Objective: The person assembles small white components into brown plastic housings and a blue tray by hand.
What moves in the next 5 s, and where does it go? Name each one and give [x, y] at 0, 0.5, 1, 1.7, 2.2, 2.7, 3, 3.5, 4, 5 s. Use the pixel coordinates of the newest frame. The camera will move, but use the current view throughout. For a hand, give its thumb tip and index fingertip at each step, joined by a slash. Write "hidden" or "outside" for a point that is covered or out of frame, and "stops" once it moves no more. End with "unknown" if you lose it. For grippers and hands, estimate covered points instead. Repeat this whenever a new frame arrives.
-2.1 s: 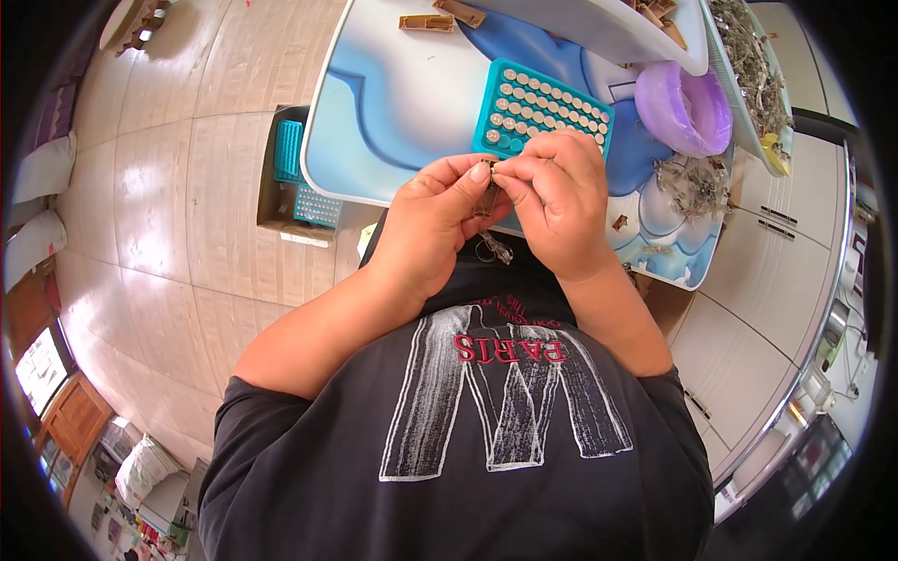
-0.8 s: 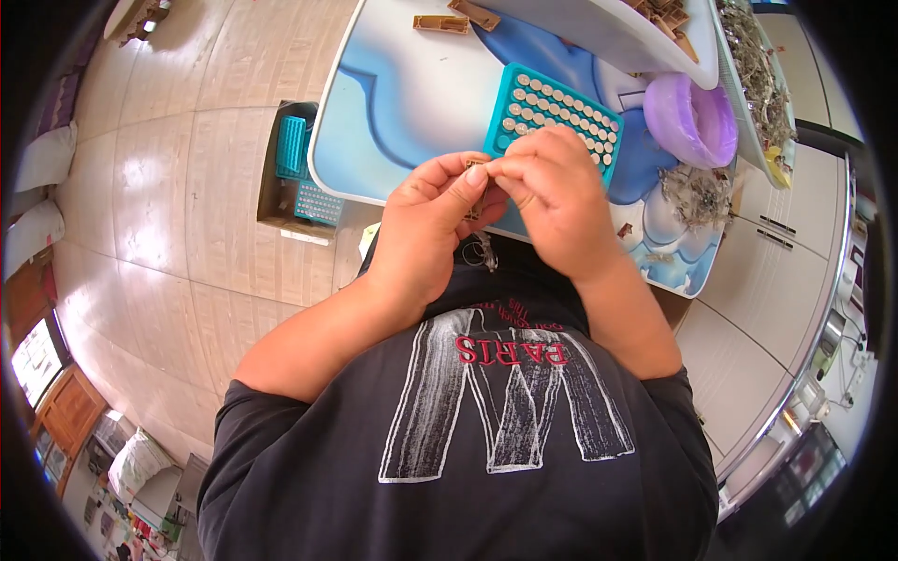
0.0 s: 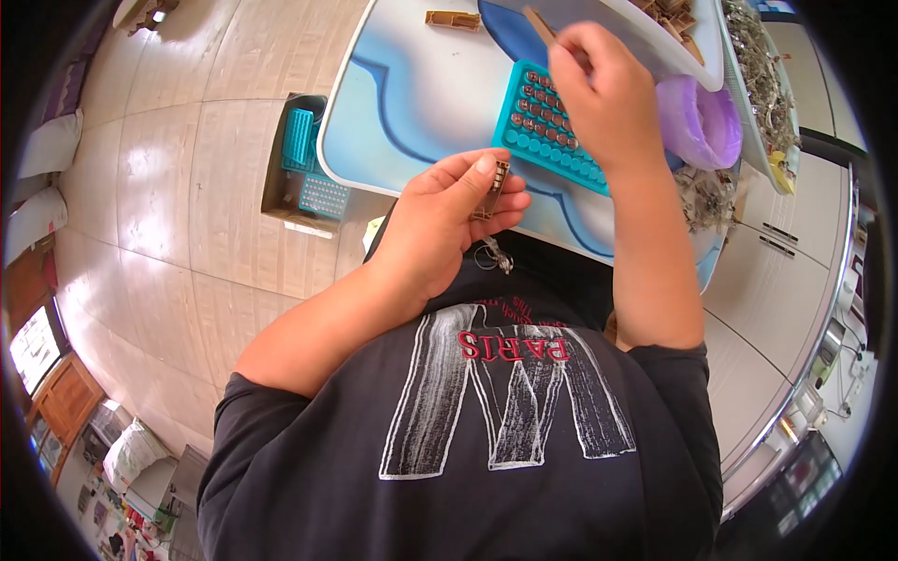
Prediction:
brown plastic housing with wired bulb: [492, 188] [536, 222] [537, 217] [548, 219] [582, 234] [598, 230] [561, 229] [552, 229] [558, 229] [566, 227]
brown plastic housing cover: [542, 28] [557, 243] [568, 228] [558, 219] [588, 232] [604, 229] [568, 230] [559, 229] [565, 230] [572, 229]
silver-white button cell: [502, 165] [548, 202] [547, 196] hidden hidden hidden hidden hidden hidden hidden
small clear plastic tab: hidden hidden hidden hidden hidden hidden hidden hidden [728, 142] [598, 238]
left hand: [485, 159]/[505, 158] [531, 190]/[560, 200] [532, 187]/[561, 193] [551, 188]/[577, 191] [572, 253]/[572, 190] [585, 246]/[575, 227] [564, 201]/[580, 215] [558, 199]/[576, 199] [560, 196]/[581, 208] [559, 190]/[588, 204]
right hand: [559, 57]/[562, 53] [569, 207]/[562, 211] [544, 262]/[578, 190] [531, 253]/[571, 181] [595, 241]/[592, 209] [620, 237]/[611, 212] [684, 165]/[689, 151] [683, 98]/[675, 88] [726, 123]/[732, 100] [609, 242]/[621, 238]

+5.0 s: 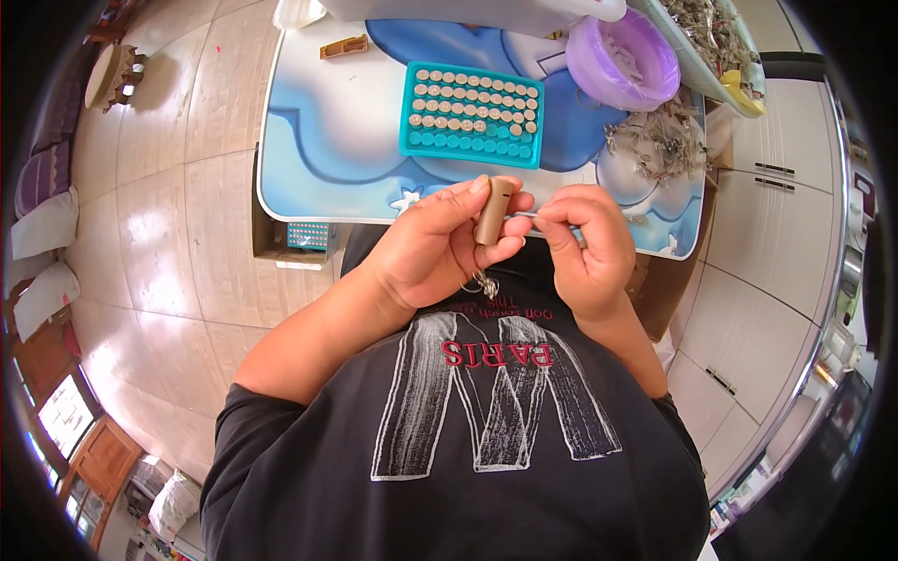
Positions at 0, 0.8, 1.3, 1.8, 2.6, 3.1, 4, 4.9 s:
brown plastic housing with wired bulb: [492, 212] [494, 219] [497, 221] [494, 230] [721, 297] hidden hidden hidden
brown plastic housing cover: [494, 212] [496, 219] [498, 221] [495, 230] [721, 297] hidden hidden hidden
small green circuit board with wired bulb: [591, 245] [591, 245] [591, 245] [591, 245] [591, 245] [591, 245] [626, 223] [492, 200]
left hand: [471, 177]/[514, 182] [491, 184]/[522, 195] [493, 186]/[524, 196] [492, 195]/[504, 217] outside outside unknown
right hand: [540, 216]/[550, 208] [520, 218]/[531, 209] [523, 219]/[532, 209] [518, 224]/[532, 212] [731, 287]/[724, 292] [649, 255]/[656, 242] [632, 224]/[626, 192] [509, 188]/[502, 180]

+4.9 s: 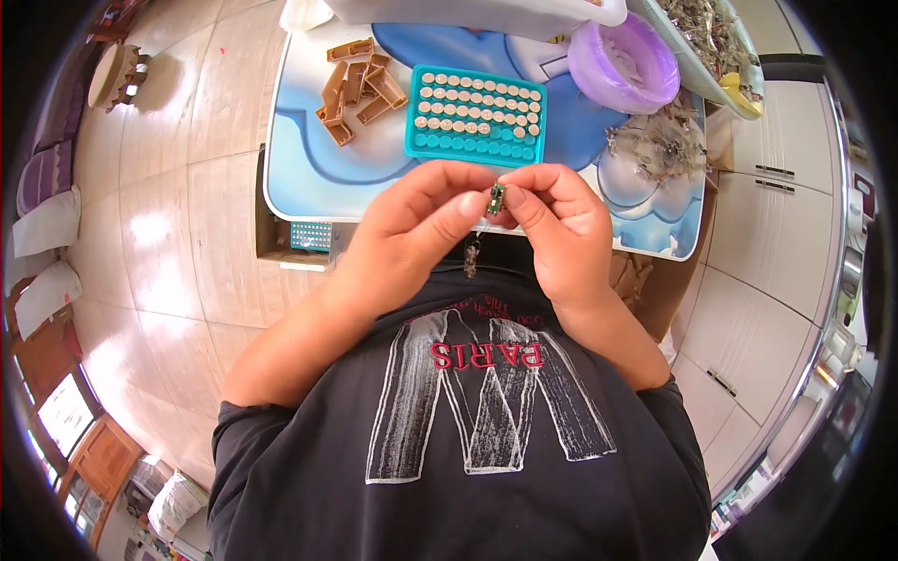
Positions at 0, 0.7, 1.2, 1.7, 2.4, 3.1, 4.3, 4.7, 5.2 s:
brown plastic housing half: [335, 128] [327, 121] [377, 152] [453, 204] [475, 219] [458, 195] [445, 170] stops
small green circuit board with wired bulb: [495, 199] [485, 209] [487, 214] [466, 246] [479, 207] [460, 185] [443, 160] [440, 159] [447, 164]
left hand: [472, 192]/[483, 178] [325, 148]/[345, 129] [322, 129]/[319, 114] [456, 180]/[467, 164] [466, 192]/[489, 165] [448, 167]/[464, 156] [429, 147]/[436, 130] [427, 150]/[435, 132] [434, 153]/[443, 136]
right hand: [512, 189]/[505, 181] [497, 200]/[503, 195] [498, 204]/[499, 203] [473, 234]/[472, 231] [490, 197]/[494, 190] [478, 226]/[509, 192] [462, 215]/[480, 203] [484, 215]/[491, 206] [478, 215]/[472, 201]

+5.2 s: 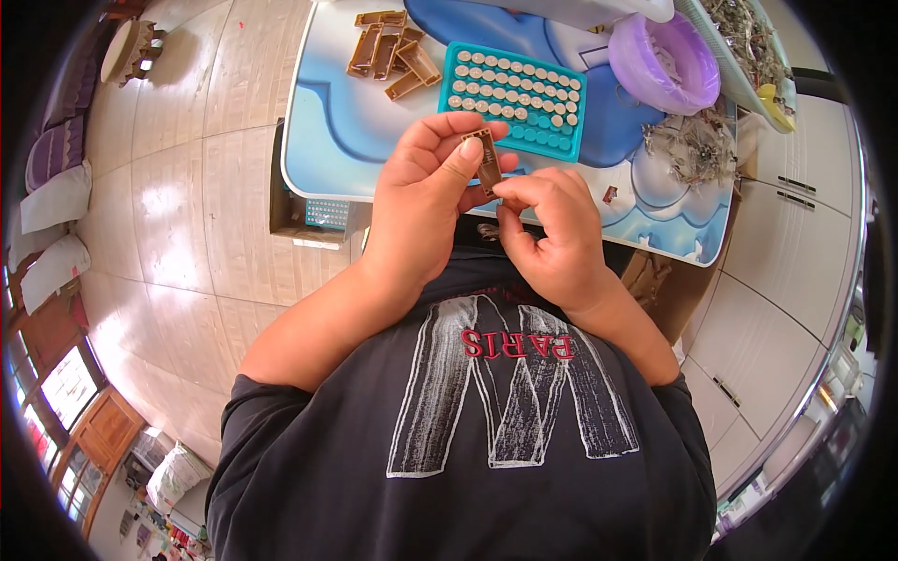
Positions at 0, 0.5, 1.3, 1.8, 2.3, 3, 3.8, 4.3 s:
brown plastic housing half: [484, 161] [479, 182] [462, 179] [464, 177] [465, 172] [465, 169] [449, 175] [438, 172]
small green circuit board with wired bulb: [483, 149] [481, 169] [466, 166] [468, 164] [467, 159] hidden hidden hidden
silver-white button cell: [521, 114] [521, 114] [516, 122] [464, 161] [465, 155] [463, 156] hidden hidden
silver-white button cell: [508, 111] [508, 111] [508, 111] [508, 111] [506, 131] [477, 152] hidden hidden
silver-white button cell: [495, 108] [495, 108] [495, 108] [495, 108] [495, 108] [508, 111] [460, 149] hidden
left hand: [470, 136]/[479, 118] [463, 151]/[476, 138] [444, 148]/[468, 144] [448, 151]/[469, 144] [448, 142]/[470, 140] [446, 142]/[468, 138] [438, 146]/[461, 143] [426, 146]/[449, 141]
right hand: [510, 205]/[507, 190] [490, 221]/[490, 196] [527, 130]/[533, 121] [495, 157]/[499, 145] [508, 139]/[518, 130] [511, 115]/[514, 107] [466, 154]/[471, 143] [422, 64]/[414, 28]

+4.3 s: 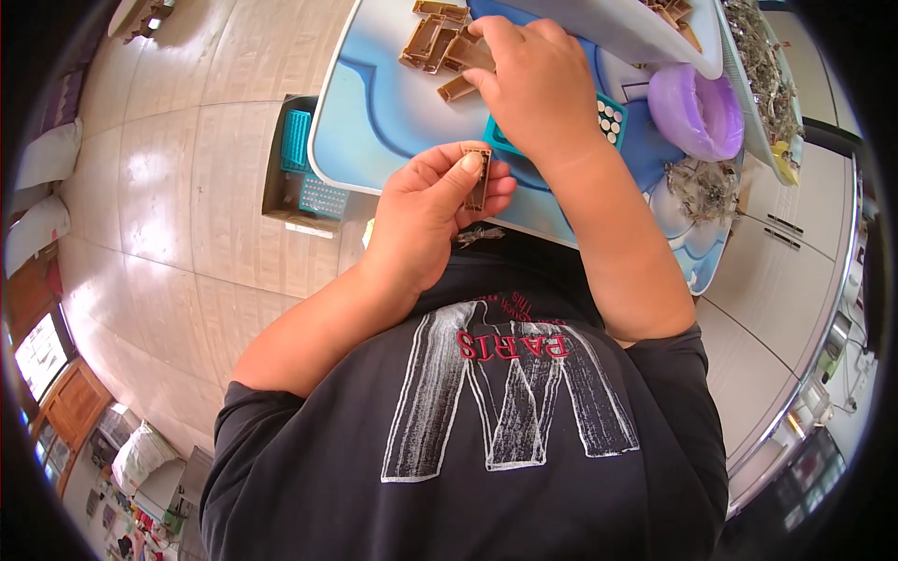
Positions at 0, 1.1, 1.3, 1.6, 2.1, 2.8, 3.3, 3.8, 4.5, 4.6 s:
brown plastic housing half: [477, 180] [527, 211] [530, 213] [532, 215] [541, 224] [556, 220] [577, 228] [546, 231] [533, 224] [532, 223]
brown plastic housing cover: [471, 56] [628, 171] [630, 189] [631, 192] [562, 227] [563, 219] [579, 224] [550, 230] [537, 225] [536, 223]
left hand: [471, 152]/[490, 150] [533, 184]/[546, 182] [536, 185]/[547, 181] [527, 181]/[546, 182] [539, 190]/[564, 190] [567, 238]/[567, 186] [563, 237]/[553, 224] [552, 207]/[566, 217] [543, 194]/[555, 200] [543, 195]/[553, 202]
right hand: [474, 67]/[476, 30] [631, 183]/[642, 152] [625, 207]/[630, 160] [620, 215]/[645, 162] [548, 259]/[589, 187] [555, 242]/[583, 187] [601, 229]/[597, 203] [618, 165]/[624, 150] [677, 88]/[676, 78] [684, 91]/[682, 80]

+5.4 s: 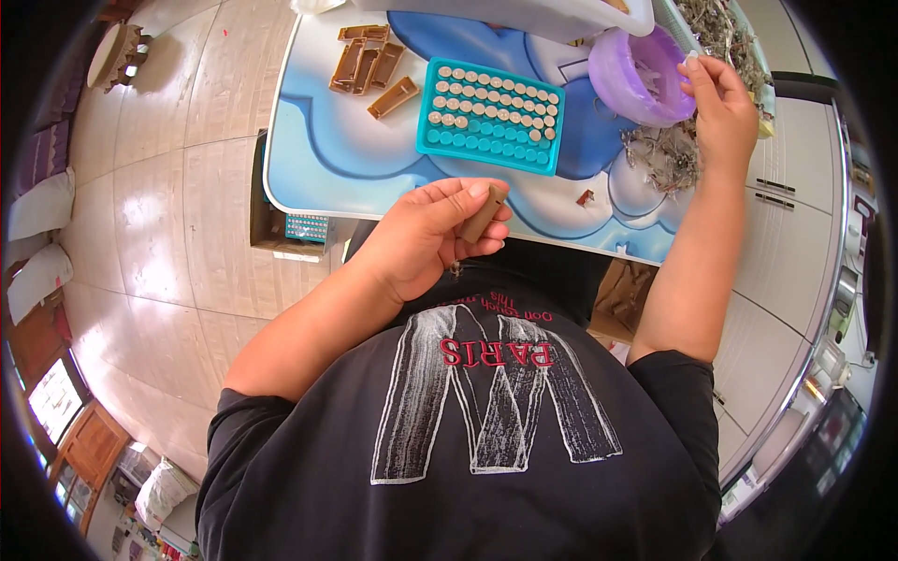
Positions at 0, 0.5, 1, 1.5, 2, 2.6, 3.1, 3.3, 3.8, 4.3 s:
brown plastic housing half: [363, 32] [363, 32] [363, 32] [363, 32] [363, 32] [363, 32] [363, 28] [353, 20] [277, 77] [514, 252]
brown plastic housing half: [481, 216] [483, 214] [491, 211] [490, 214] [492, 217] [533, 240] [678, 292] hidden hidden hidden
brown plastic housing cover: [483, 216] [485, 214] [493, 211] [492, 214] [493, 217] [533, 240] [678, 292] hidden hidden hidden
small dark red component: [585, 198] [585, 198] [585, 198] [585, 198] [585, 198] [585, 198] [585, 198] [585, 198] [593, 190] [591, 270]
small clear plastic tab: [689, 58] [554, 170] [511, 197] [508, 202] [510, 206] hidden hidden hidden hidden hidden
left hand: [478, 183]/[503, 191] [476, 179]/[503, 188] [481, 176]/[516, 185] [481, 184]/[519, 191] [483, 183]/[496, 205] [446, 136]/[451, 146] [364, 28]/[350, 24] [351, 26]/[337, 22] [262, 68]/[277, 42] [541, 268]/[549, 231]
right hand: [690, 60]/[688, 54] [566, 172]/[569, 156] [521, 203]/[528, 198] [515, 206]/[525, 197] [517, 204]/[525, 202] [572, 227]/[558, 197] [689, 275]/[688, 273] [690, 264]/[690, 265] [583, 195]/[593, 176] [612, 252]/[584, 235]

